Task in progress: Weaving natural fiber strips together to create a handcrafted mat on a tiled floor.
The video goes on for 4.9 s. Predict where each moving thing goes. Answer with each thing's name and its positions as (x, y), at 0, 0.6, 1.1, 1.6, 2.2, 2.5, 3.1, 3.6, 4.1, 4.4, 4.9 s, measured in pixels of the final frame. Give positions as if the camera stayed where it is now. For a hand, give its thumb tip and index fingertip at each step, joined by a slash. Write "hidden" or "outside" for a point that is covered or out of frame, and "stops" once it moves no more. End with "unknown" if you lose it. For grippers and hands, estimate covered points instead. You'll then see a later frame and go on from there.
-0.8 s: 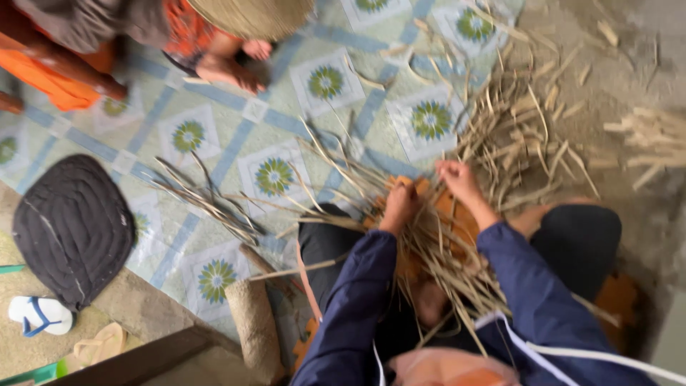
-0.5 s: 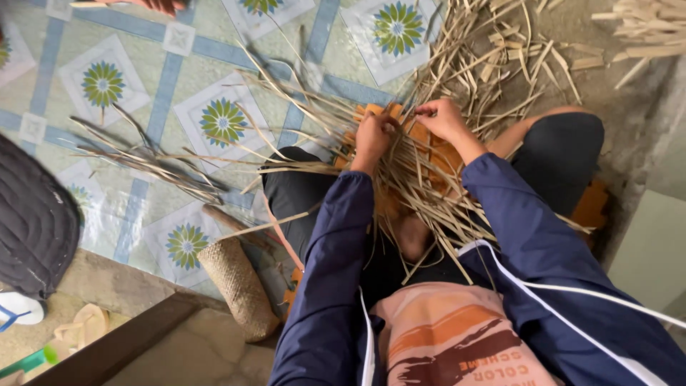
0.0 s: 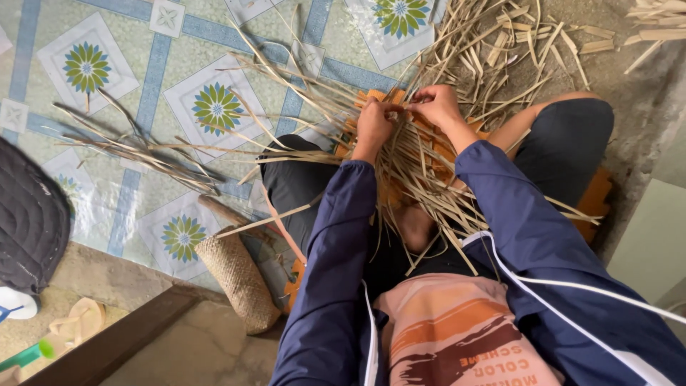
partly woven fiber mat with loose strips: (394, 142) (395, 140) (395, 147) (392, 151) (401, 152) (406, 153) (399, 146) stops
left hand: (393, 119)/(402, 110) (397, 111)/(400, 104) (398, 117)/(397, 111) (395, 117)/(395, 115) (394, 124)/(396, 121) (403, 126)/(403, 124) (402, 126)/(399, 120) (404, 129)/(395, 117) (404, 128)/(406, 117) (402, 128)/(403, 117) (401, 122)/(402, 118)
right hand: (404, 107)/(412, 96) (404, 114)/(402, 104) (405, 123)/(401, 111) (400, 128)/(401, 118) (404, 122)/(404, 115) (404, 112)/(408, 108) (404, 109)/(411, 104) (403, 112)/(413, 105) (403, 116)/(410, 108) (408, 119)/(409, 112) (405, 125)/(409, 124)

